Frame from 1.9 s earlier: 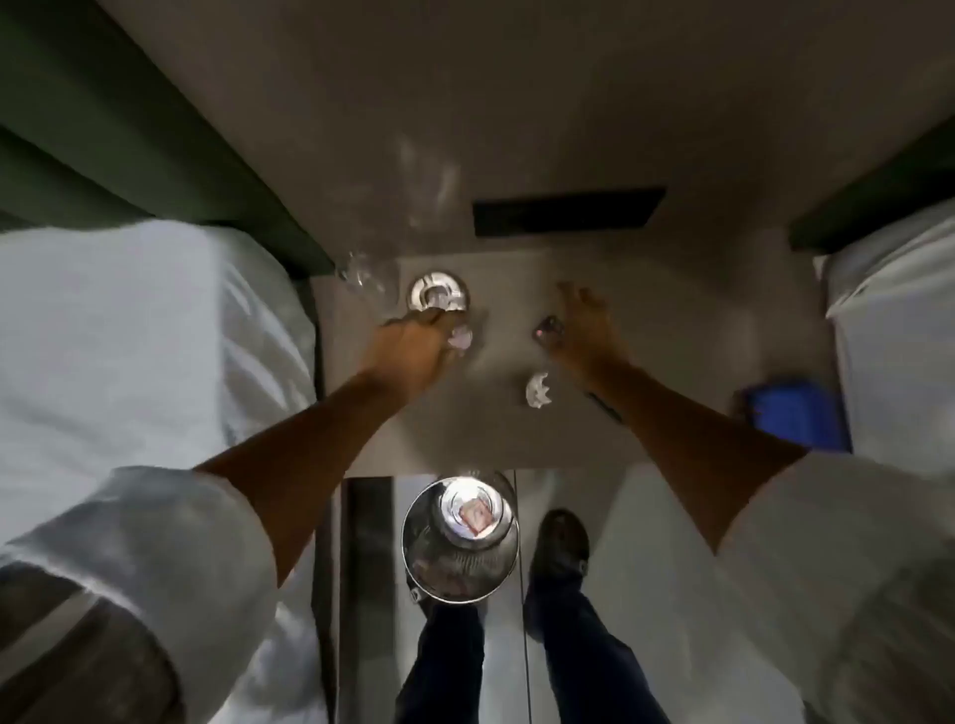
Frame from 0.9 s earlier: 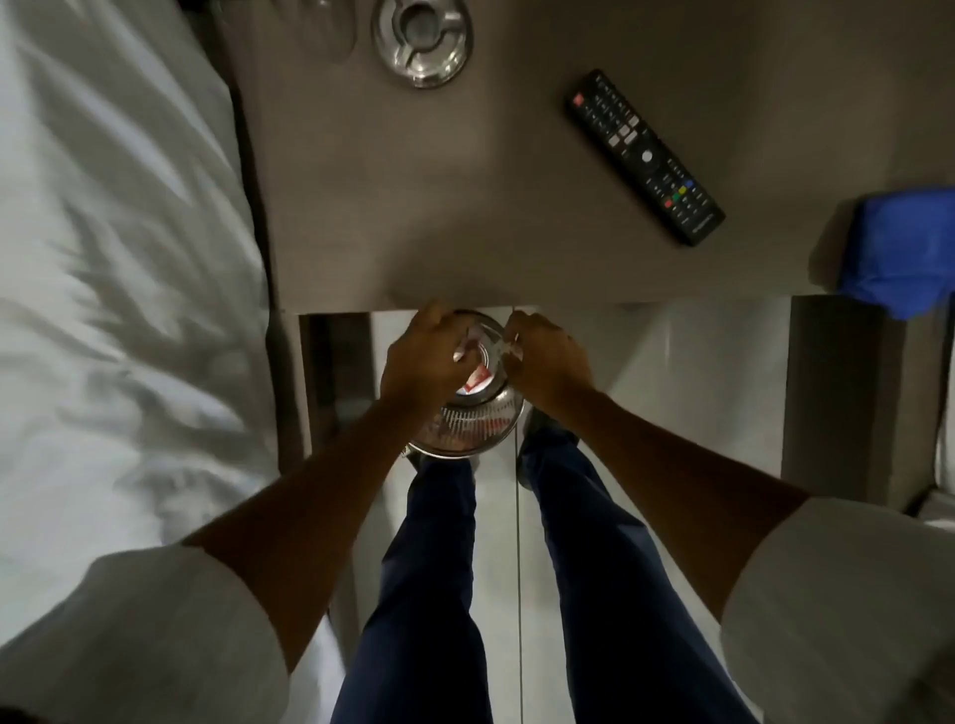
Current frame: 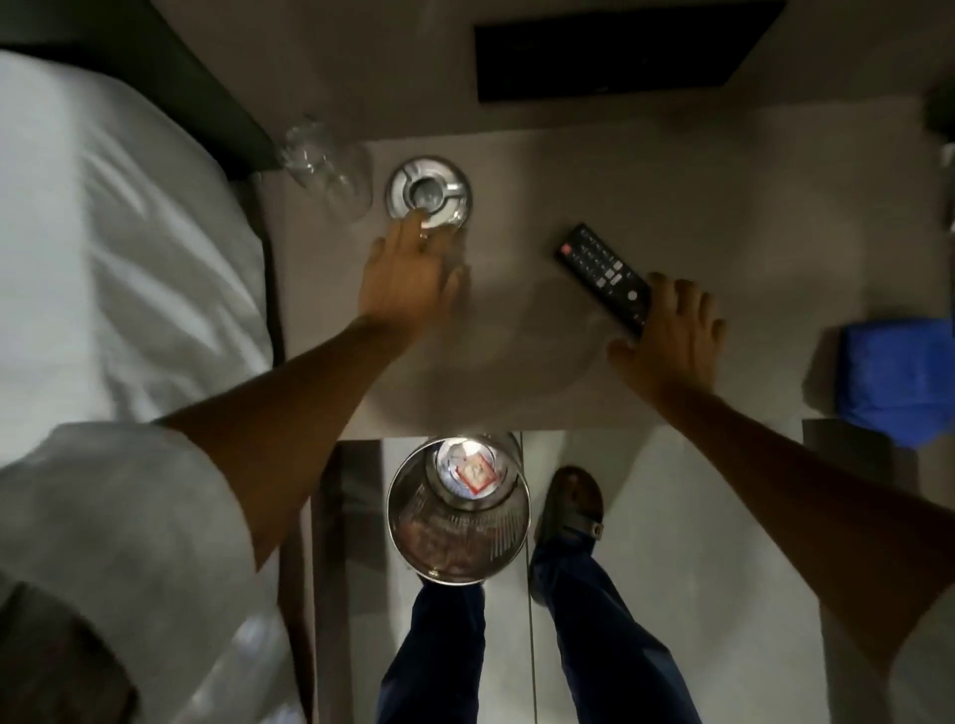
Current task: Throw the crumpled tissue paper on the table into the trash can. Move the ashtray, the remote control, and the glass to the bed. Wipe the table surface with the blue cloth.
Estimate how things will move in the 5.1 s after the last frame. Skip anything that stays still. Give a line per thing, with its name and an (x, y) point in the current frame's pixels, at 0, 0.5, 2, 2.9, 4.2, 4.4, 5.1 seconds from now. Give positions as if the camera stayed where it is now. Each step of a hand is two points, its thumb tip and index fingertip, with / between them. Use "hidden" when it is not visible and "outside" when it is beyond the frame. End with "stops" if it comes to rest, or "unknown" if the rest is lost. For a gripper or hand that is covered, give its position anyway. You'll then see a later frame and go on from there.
round metal ashtray: (428, 196) (446, 229) outside outside hidden hidden hidden
black remote control: (624, 293) (610, 311) (17, 457) stops
clear drinking glass: (327, 170) (327, 170) (375, 173) outside hidden hidden hidden
folded blue cloth: (898, 379) (898, 379) hidden hidden (848, 362) (683, 356) (756, 277)
left hand: (459, 271)/(445, 229) (468, 274)/(448, 210) (24, 248)/outside outside (583, 356)/(563, 304) (577, 354)/(563, 302) (575, 355)/(557, 303)
right hand: (615, 343)/(653, 286) (613, 372)/(640, 324) (278, 214)/(254, 141) outside (809, 368)/(864, 340) (650, 377)/(685, 332) (733, 286)/(768, 248)

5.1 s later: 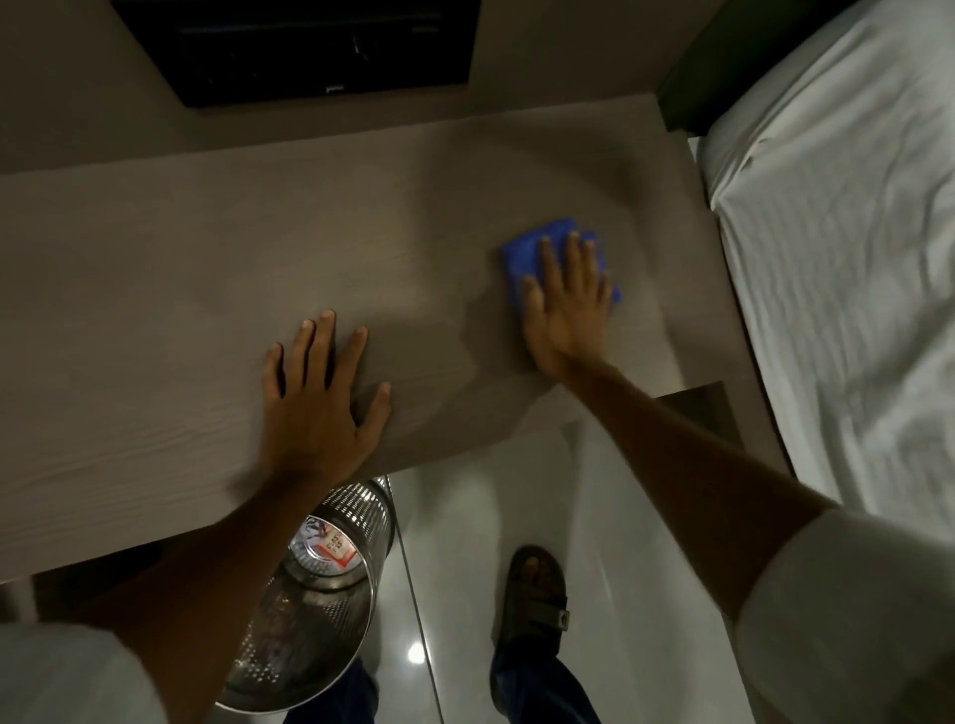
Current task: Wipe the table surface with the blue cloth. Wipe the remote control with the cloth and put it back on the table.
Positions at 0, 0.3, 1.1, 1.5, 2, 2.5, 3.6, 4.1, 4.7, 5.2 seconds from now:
folded blue cloth: (560, 272) (543, 292) (547, 226) (606, 136) (142, 209) (307, 271) (441, 386) (65, 547) outside outside
left hand: (380, 385)/(350, 329) (379, 385)/(350, 332) (380, 386)/(350, 331) (385, 384)/(358, 329) (105, 447)/(61, 408) (76, 506)/(12, 463) (148, 588)/(55, 539) outside outside unknown
right hand: (529, 282)/(553, 239) (536, 322)/(544, 286) (523, 266)/(541, 215) (572, 155)/(609, 124) (123, 253)/(122, 195) (283, 308)/(307, 257) (375, 446)/(441, 362) (109, 586)/(70, 503) outside outside

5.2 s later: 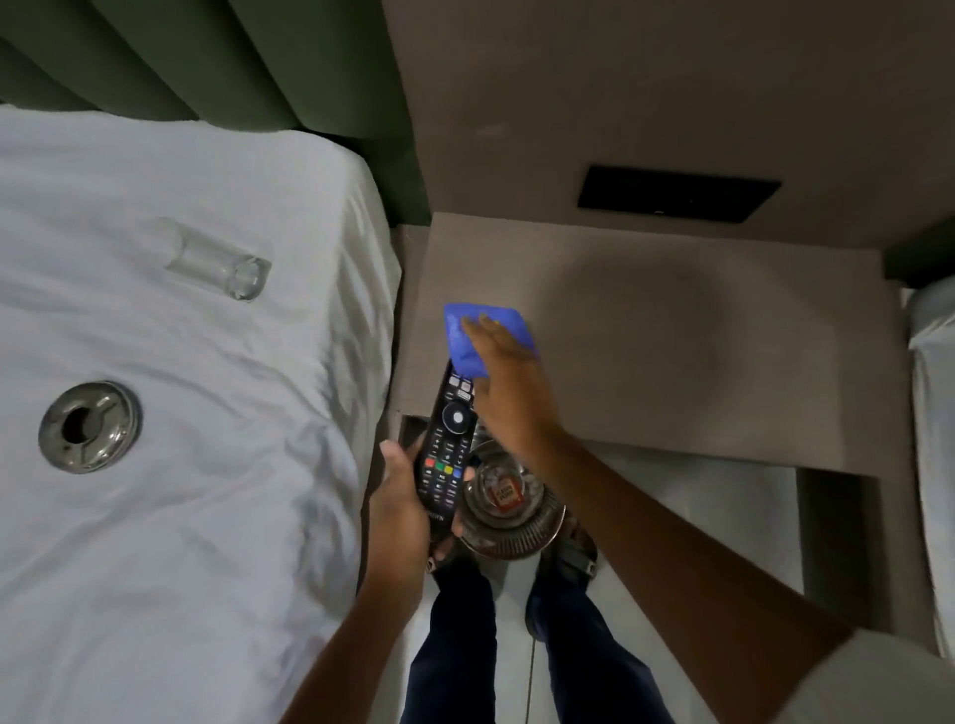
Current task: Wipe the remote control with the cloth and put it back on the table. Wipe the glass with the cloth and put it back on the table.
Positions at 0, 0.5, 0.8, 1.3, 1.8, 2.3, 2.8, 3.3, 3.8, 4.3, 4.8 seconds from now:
black remote control: (452, 433) (480, 341) (590, 340) (635, 352) stops
clear drinking glass: (212, 260) (212, 260) (212, 260) (212, 260) (212, 260) (226, 268) (307, 333) (391, 303) (463, 370) (503, 344) (478, 246)
folded blue cloth: (486, 340) (498, 383) (614, 404) (717, 384) (648, 365) (414, 317) (343, 282) (416, 290) (496, 333) (541, 332) (559, 362)
left hand: (389, 437)/(455, 436) (427, 361)/(496, 378) (562, 346)/(580, 369) (628, 373)/(618, 377) (554, 338)/(549, 327) (166, 297)/(191, 217) (294, 379)/(286, 317) (401, 354)/(374, 321) (437, 410)/(437, 353) (523, 350)/(498, 373) (501, 270)/(478, 256)
right hand: (487, 380)/(470, 321) (497, 427)/(477, 381) (633, 430)/(609, 401) (728, 407)/(716, 377) (650, 364)/(652, 348) (426, 327)/(410, 276) (323, 302)/(336, 255) (385, 324)/(400, 270) (513, 290)/(488, 300) (562, 313)/(535, 318) (598, 339)/(569, 340)

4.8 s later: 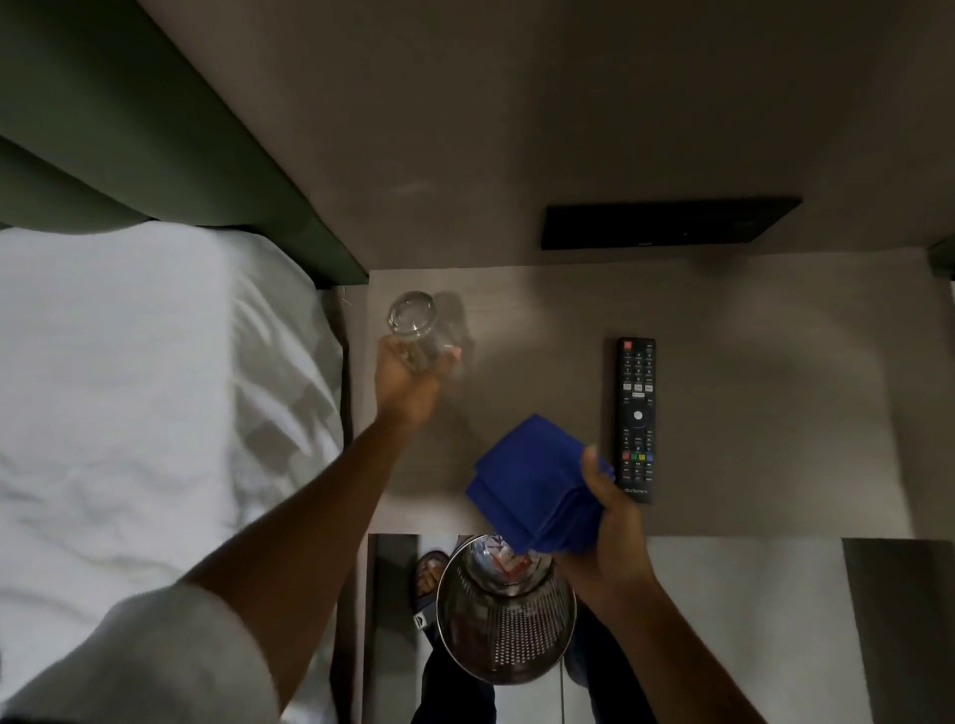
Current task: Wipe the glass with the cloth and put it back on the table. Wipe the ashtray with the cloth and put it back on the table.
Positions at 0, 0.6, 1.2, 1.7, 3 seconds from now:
round metal ashtray: outside outside outside hidden (505, 329)
clear drinking glass: (418, 331) (400, 308) stops
folded blue cloth: (539, 485) (524, 487) (324, 604) (119, 634) (681, 515)
left hand: (452, 355)/(421, 344) (387, 370)/(331, 314) outside (118, 661)/(140, 604) (500, 346)/(470, 341)
right hand: (584, 456)/(549, 446) (529, 487)/(525, 460) (314, 616)/(338, 547) outside/(68, 634) (686, 509)/(692, 478)

